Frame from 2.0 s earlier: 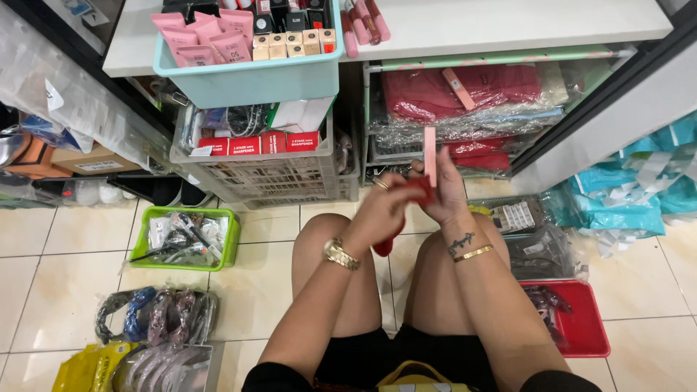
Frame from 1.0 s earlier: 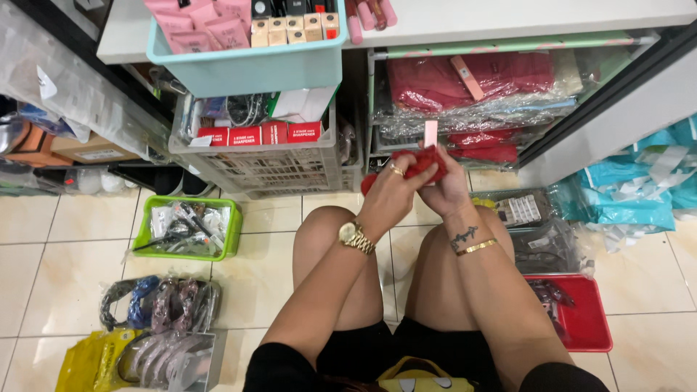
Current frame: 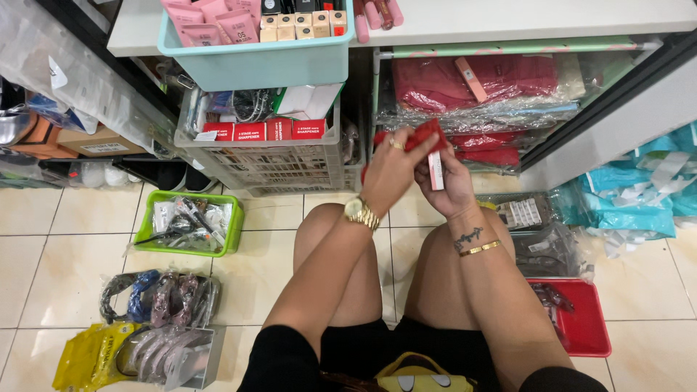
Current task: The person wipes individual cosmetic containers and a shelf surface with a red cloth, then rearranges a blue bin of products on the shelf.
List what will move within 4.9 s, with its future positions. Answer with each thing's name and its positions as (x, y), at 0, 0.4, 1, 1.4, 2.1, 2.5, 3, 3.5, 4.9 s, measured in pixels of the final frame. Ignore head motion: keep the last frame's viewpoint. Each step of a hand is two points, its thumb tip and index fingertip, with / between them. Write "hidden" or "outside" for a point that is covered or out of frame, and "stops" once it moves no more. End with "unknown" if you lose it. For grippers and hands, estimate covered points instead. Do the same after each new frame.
red cloth: (418, 139) (397, 119) (416, 124) (421, 168) (409, 188) (409, 189) stops
slim pink cosmetic box: (435, 163) (430, 160) (434, 158) (436, 149) (445, 153) (430, 104) outside outside outside
left hand: (413, 154)/(436, 138) (395, 123)/(417, 104) (411, 137)/(433, 116) (422, 182)/(443, 172) (402, 198)/(424, 187) (402, 197)/(422, 187) (399, 202)/(424, 188) (397, 207)/(420, 190) (402, 209)/(424, 193)
right hand: (440, 148)/(439, 145) (432, 151)/(430, 145) (441, 144)/(426, 144) (444, 148)/(428, 150) (454, 139)/(433, 127) (435, 97)/(436, 81) outside outside outside

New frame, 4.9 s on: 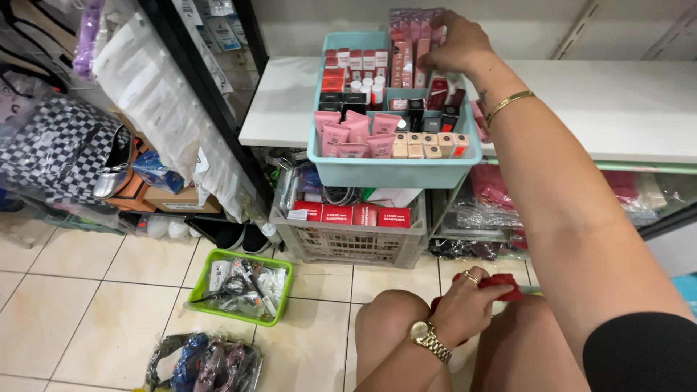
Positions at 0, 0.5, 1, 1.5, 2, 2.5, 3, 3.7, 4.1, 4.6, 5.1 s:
red cloth: (497, 287) (499, 292) (496, 287) (496, 286) (499, 273) (512, 230) (504, 276) (503, 279) (508, 224) (506, 282) (512, 218)
slim pink cosmetic box: (423, 62) (452, 59) hidden hidden hidden hidden hidden hidden hidden hidden hidden
slim pink cosmetic box: (562, 186) (562, 186) (562, 186) (559, 185) (557, 258) (549, 268) (548, 254) (549, 254) (548, 264) (553, 258) (548, 265)
left hand: (488, 301)/(513, 288) (491, 301)/(514, 291) (492, 292)/(508, 288) (491, 291)/(508, 286) (490, 266)/(507, 246) (509, 245)/(532, 232) (497, 283)/(516, 280) (497, 286)/(518, 279) (501, 237)/(524, 223) (498, 294)/(521, 289) (503, 230)/(526, 217)
right hand: (419, 67)/(431, 26) (556, 140)/(546, 146) (537, 193)/(545, 192) (527, 194)/(538, 189) (527, 242)/(509, 231) (517, 245)/(508, 238) (517, 242)/(502, 226) (521, 237)/(510, 236) (522, 238)/(503, 239) (535, 232)/(500, 236) (526, 235)/(504, 241)

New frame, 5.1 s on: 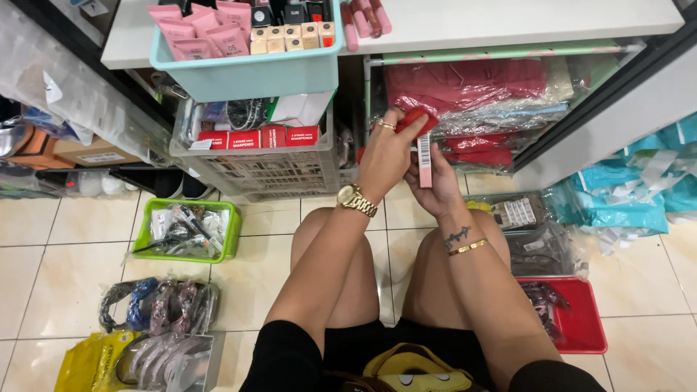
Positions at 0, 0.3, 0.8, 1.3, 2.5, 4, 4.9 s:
red cloth: (414, 122) (419, 169) (393, 148) (419, 173) (418, 140) (395, 186) (407, 180)
slim pink cosmetic box: (424, 158) (430, 147) (425, 158) (429, 152) (432, 163) (428, 156) (435, 149)
left hand: (407, 136)/(427, 119) (414, 188)/(432, 181) (394, 153)/(408, 131) (414, 187)/(435, 178) (411, 154)/(432, 138) (393, 191)/(414, 181) (403, 192)/(425, 181)
right hand: (435, 141)/(416, 150) (442, 140)/(418, 132) (436, 141)/(417, 147) (440, 142)/(418, 144) (439, 144)/(434, 139) (439, 141)/(422, 143) (443, 136)/(424, 128)

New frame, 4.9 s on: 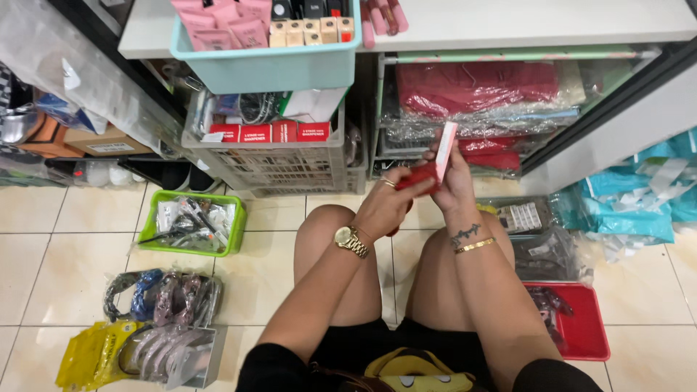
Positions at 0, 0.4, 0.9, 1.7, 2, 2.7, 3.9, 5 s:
red cloth: (417, 181) (395, 169) (406, 174) (400, 173) (401, 173) stops
slim pink cosmetic box: (445, 151) (442, 145) outside outside outside hidden outside outside
left hand: (412, 193)/(435, 182) (392, 182)/(407, 158) (396, 189)/(418, 167) (393, 190)/(411, 164) (391, 192)/(411, 166) (394, 194)/(413, 167) stops
right hand: (454, 138)/(435, 130) (450, 148)/(429, 120) outside outside outside outside outside outside

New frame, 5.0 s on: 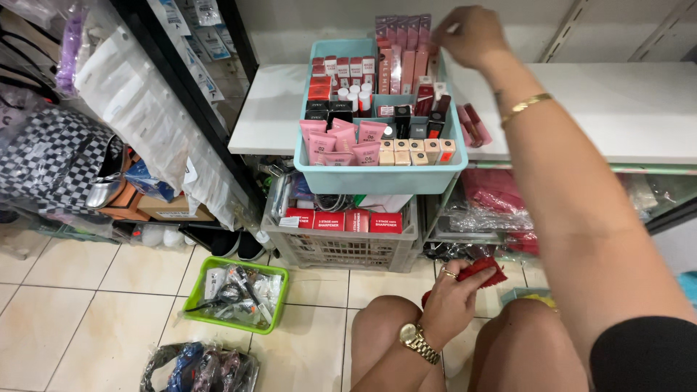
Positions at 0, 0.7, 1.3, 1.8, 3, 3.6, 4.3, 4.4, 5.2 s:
red cloth: (479, 273) (483, 274) (477, 266) (468, 249) (483, 274) (495, 258) (484, 252) (466, 247) (481, 286)
lip gloss tube with pink cap: (478, 123) (483, 123) (517, 164) (492, 250) (502, 250) (504, 275) (502, 275) (502, 273) (527, 261)
left hand: (469, 291)/(492, 269) (472, 289)/(497, 267) (471, 279)/(489, 258) (465, 260)/(478, 238) (482, 292)/(505, 285) (494, 272)/(516, 260) (472, 263)/(506, 250) (460, 260)/(485, 238) (474, 277)/(498, 258)
right hand: (433, 33)/(433, 35) (479, 117)/(484, 128) (524, 166)/(515, 162) (497, 253)/(488, 241) (509, 251)/(494, 238) (512, 254)/(504, 272) (502, 263)/(499, 267) (508, 262)/(499, 265) (538, 250)/(510, 252)

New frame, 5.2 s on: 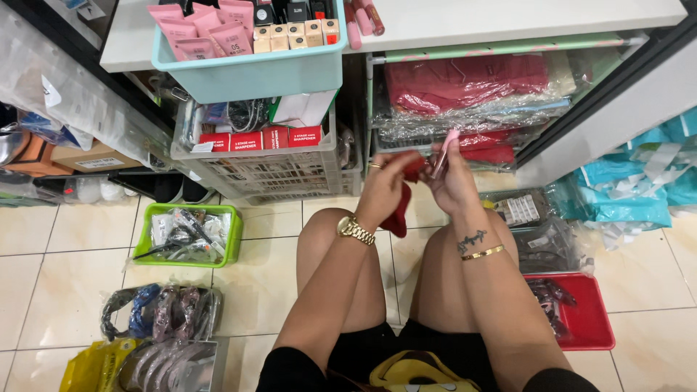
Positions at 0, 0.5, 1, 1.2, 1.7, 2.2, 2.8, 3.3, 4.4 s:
red cloth: (405, 183) (415, 158) (387, 166) (400, 157) (384, 159) (413, 156) (400, 155) (419, 186) (411, 189)
lip gloss tube with pink cap: (445, 152) (434, 160) (413, 161) (416, 165) (409, 161) (415, 159) (423, 156) (431, 153) (412, 49)
left hand: (400, 176)/(418, 153) (408, 171)/(430, 155) (378, 156)/(393, 133) (392, 161)/(413, 139) (385, 163)/(402, 147) (408, 172)/(427, 160) (397, 161)/(407, 137) (413, 192)/(433, 189) (407, 198)/(426, 192)
right hand: (455, 140)/(431, 147) (435, 146)/(415, 156) (419, 160)/(410, 148) (423, 159)/(416, 146) (416, 161)/(407, 150) (426, 156)/(416, 151) (437, 145)/(416, 151) (442, 144)/(422, 145) (421, 42)/(421, 37)

